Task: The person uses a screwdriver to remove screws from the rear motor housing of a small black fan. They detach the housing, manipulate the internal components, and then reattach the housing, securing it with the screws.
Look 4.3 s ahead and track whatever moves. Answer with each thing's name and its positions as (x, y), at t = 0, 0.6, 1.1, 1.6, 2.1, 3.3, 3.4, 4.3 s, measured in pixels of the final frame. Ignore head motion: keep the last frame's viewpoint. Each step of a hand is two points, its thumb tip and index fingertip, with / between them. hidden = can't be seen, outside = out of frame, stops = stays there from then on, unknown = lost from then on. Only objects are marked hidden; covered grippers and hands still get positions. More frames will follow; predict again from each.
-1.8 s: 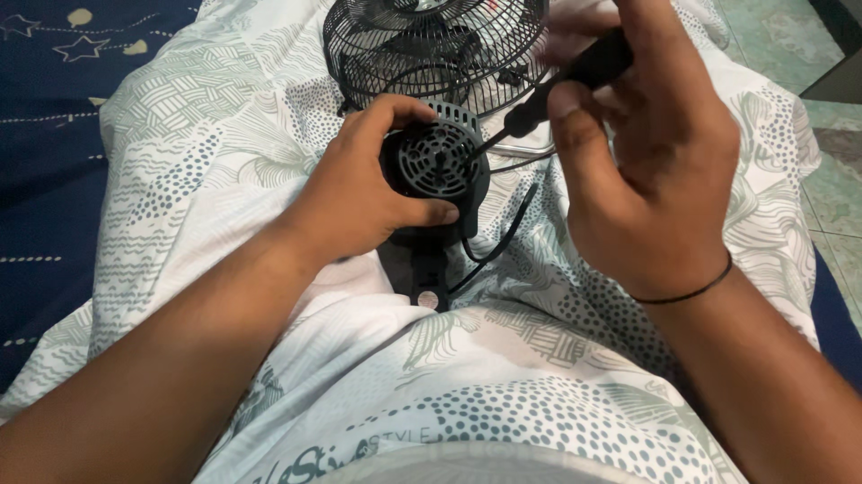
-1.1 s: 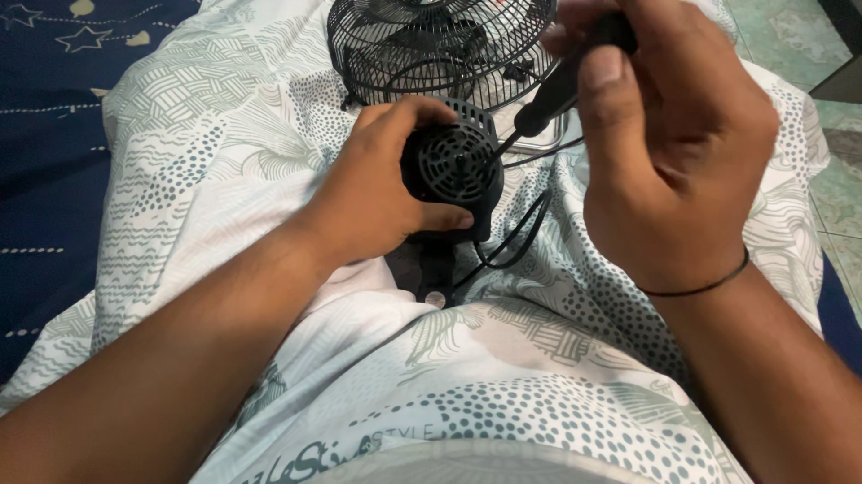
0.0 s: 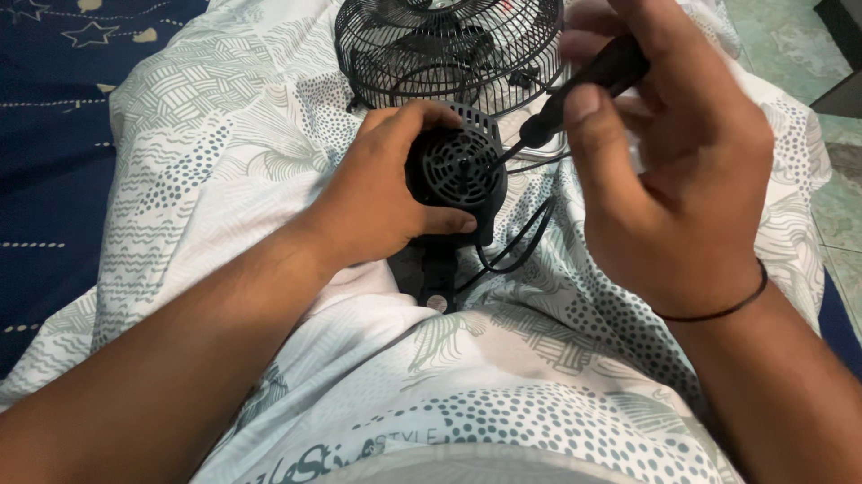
black-handled screwdriver: (566, 108) (582, 128) (587, 114) (579, 125) (588, 129) (571, 114) (563, 113) (654, 60)
right hand: (556, 92)/(581, 29) (554, 118)/(634, 13) (568, 74)/(631, 31) (583, 101)/(613, 43) (573, 107)/(635, 28) (560, 111)/(599, 50) (558, 103)/(599, 57) (705, 7)/(724, 7)

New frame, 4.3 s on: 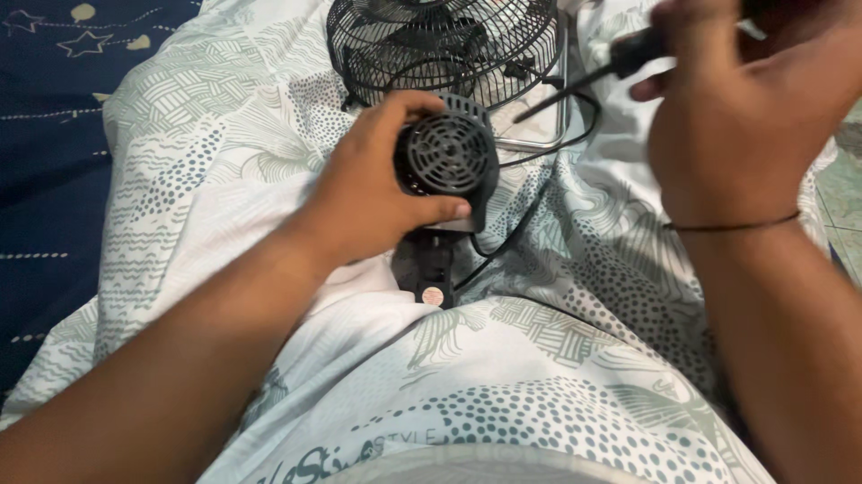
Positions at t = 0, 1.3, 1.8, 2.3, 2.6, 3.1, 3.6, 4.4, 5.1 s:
black-handled screwdriver: (641, 48) (591, 219) (548, 241) (588, 162) (550, 172) (563, 217) (575, 181) (509, 69) (500, 74)
black vented motor cover: (447, 153) (358, 114) (379, 130) (382, 138) (401, 131) (403, 133) (388, 139) (449, 176) (450, 182)
black fan motor body with bracket: (434, 242) (405, 163) (405, 174) (427, 184) (432, 191) (431, 190) (422, 202) (439, 276) (439, 278)
black power cord: (517, 231) (510, 232) (482, 254) (503, 162) (491, 185) (504, 193) (522, 183) (532, 248) (532, 248)
left hand: (459, 216)/(436, 115) (371, 94)/(327, 85) (387, 97)/(367, 108) (395, 108)/(375, 131) (404, 109)/(412, 98) (424, 140)/(439, 113) (422, 160)/(361, 98) (464, 254)/(446, 86) (468, 259)/(450, 87)
right hand: outside (521, 190)/(530, 209) (442, 214)/(470, 219) (525, 56)/(505, 123) (484, 114)/(472, 142) (446, 157)/(455, 151) (524, 94)/(512, 98) (542, 24)/(537, 28) (544, 29)/(534, 38)

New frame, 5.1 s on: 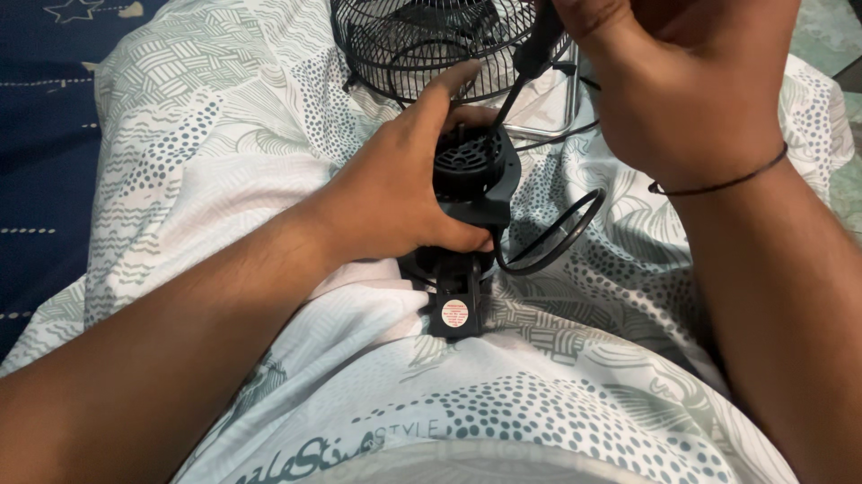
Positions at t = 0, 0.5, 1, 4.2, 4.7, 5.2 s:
black-handled screwdriver: (536, 48) (530, 60) (500, 53) (511, 33) (562, 108) (524, 125)
black vented motor cover: (471, 164) (471, 162) (473, 156) (466, 163) (433, 136) (431, 121)
black fan motor body with bracket: (455, 263) (453, 263) (452, 260) (453, 261) (456, 217) (458, 198)
left hand: (485, 246)/(478, 63) (484, 243)/(485, 61) (483, 245)/(473, 56) (475, 238)/(483, 124) (474, 175)/(423, 112) (459, 142)/(430, 112)
right hand: (589, 1)/(577, 11) (575, 5)/(566, 27) outside (592, 24)/outside (514, 160)/(538, 135) (478, 159)/(520, 165)

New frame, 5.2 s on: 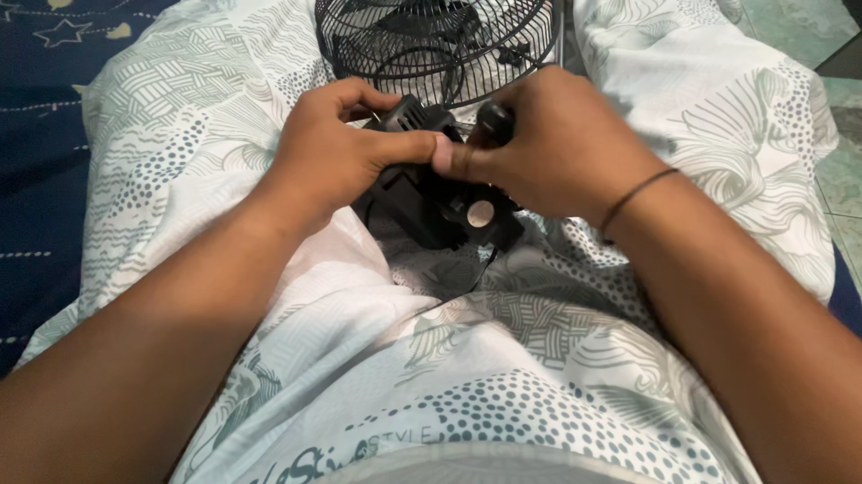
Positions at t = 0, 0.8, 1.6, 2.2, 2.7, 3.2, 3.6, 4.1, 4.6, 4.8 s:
black-handled screwdriver: (498, 126) (482, 122) (496, 137) (476, 144) (495, 175) (568, 69) (523, 77) (496, 82) (483, 71) (487, 74)
black vented motor cover: (407, 126) (409, 127) (414, 123) (387, 114) (395, 157) (429, 173) stops
black fan motor body with bracket: (438, 202) (436, 203) (439, 199) (423, 184) (451, 218) (433, 263) stops
left hand: (435, 146)/(407, 118) (429, 160)/(392, 118) (432, 151)/(397, 116) (418, 150)/(367, 103) (417, 206)/(392, 98) (451, 215)/(440, 139) (445, 211)/(442, 144) (444, 218)/(433, 102) (446, 217)/(426, 94) (447, 216)/(422, 94)
right hand: (454, 162)/(498, 166) (450, 140)/(475, 159) (454, 140)/(483, 169) (439, 159)/(473, 153) (472, 199)/(486, 186) (611, 10)/(611, 39) (573, 44)/(560, 42) (521, 48)/(535, 42) (547, 20)/(560, 12) (543, 36)/(552, 28)

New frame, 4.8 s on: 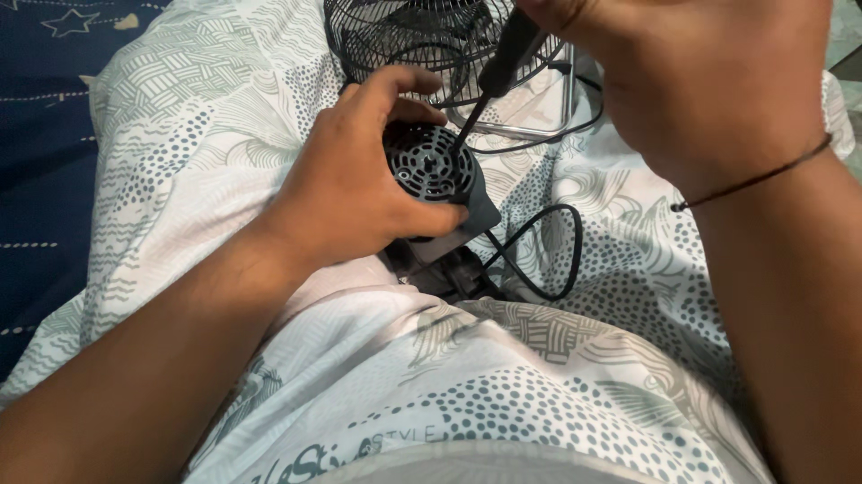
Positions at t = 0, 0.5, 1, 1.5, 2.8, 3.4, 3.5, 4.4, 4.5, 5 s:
black-handled screwdriver: (501, 67) (486, 56) (493, 57) (489, 49) (521, 173) (611, 249) (607, 252) (580, 265) (580, 264) (605, 316)
black vented motor cover: (434, 167) (433, 166) (434, 162) (434, 159) (415, 138) (405, 133) (409, 134) (406, 140) (404, 138) (387, 129)
black fan motor body with bracket: (439, 263) (441, 262) (444, 261) (443, 261) (435, 233) (433, 213) (434, 214) (426, 232) (424, 231) (418, 228)
black power cord: (578, 247) (578, 247) (578, 247) (578, 247) (578, 247) (538, 268) (536, 263) (519, 244) (518, 240) (502, 256)
left hand: (456, 212)/(433, 88) (454, 211)/(424, 80) (457, 208)/(421, 78) (454, 204)/(416, 74) (428, 148)/(385, 51) (402, 121)/(359, 51) (406, 126)/(365, 48) (426, 157)/(378, 48) (419, 153)/(374, 43) (410, 152)/(359, 36)
right hand: (560, 29)/(570, 21) (572, 37)/(576, 26) (580, 42)/(580, 27) (585, 45)/(581, 28) (451, 210)/(482, 189) (510, 228)/(490, 197) (498, 203)/(472, 174) (474, 190)/(473, 196) (469, 179)/(463, 186) (481, 221)/(493, 214)

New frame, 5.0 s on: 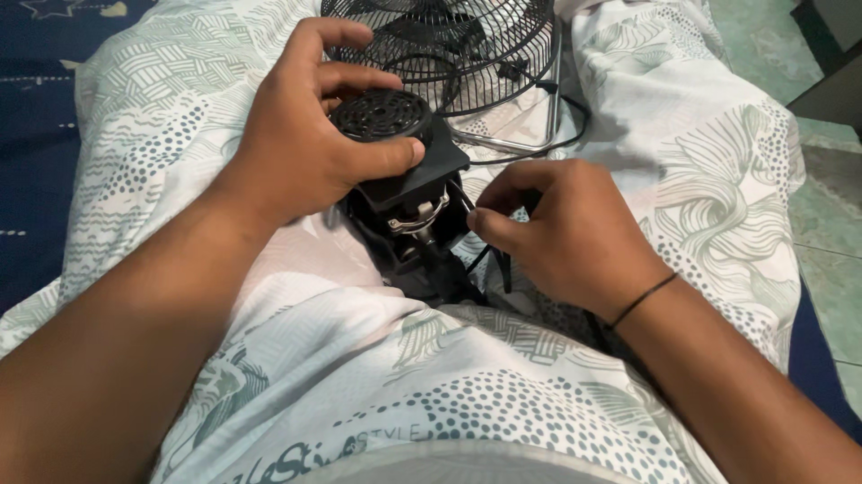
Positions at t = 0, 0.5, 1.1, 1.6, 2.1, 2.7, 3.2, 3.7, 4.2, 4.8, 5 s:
black-handled screwdriver: (590, 320) (583, 343) (592, 313) (599, 291) (596, 292) (598, 283) (602, 285) (597, 307) (609, 250) (601, 245) (597, 245)
black vented motor cover: (391, 132) (395, 143) (402, 147) (420, 160) (441, 170) (448, 166) (454, 163) (465, 136) (518, 108) (510, 107) (506, 106)
black fan motor body with bracket: (415, 229) (416, 241) (421, 242) (436, 253) (444, 262) (446, 253) (430, 231) (428, 206) (446, 183) stops
black power cord: (498, 258) (484, 273) (484, 276) (524, 276) (540, 270) stops
left hand: (412, 155)/(369, 41) (421, 171)/(386, 53) (427, 182)/(396, 59) (443, 205)/(429, 74) (461, 240)/(446, 93) (444, 268)/(394, 81) (448, 255)/(404, 65) (432, 283)/(380, 57) (437, 232)/(419, 116) (449, 203)/(459, 172) (444, 197)/(451, 167)
right hand: (476, 225)/(487, 219) (466, 243)/(478, 234) (462, 241)/(476, 228) (484, 248)/(490, 223) (487, 223)/(502, 242) (497, 225)/(505, 238) (500, 230)/(503, 237) (466, 214)/(486, 225) (541, 140)/(523, 205) (523, 150)/(510, 197) (523, 145)/(511, 190)

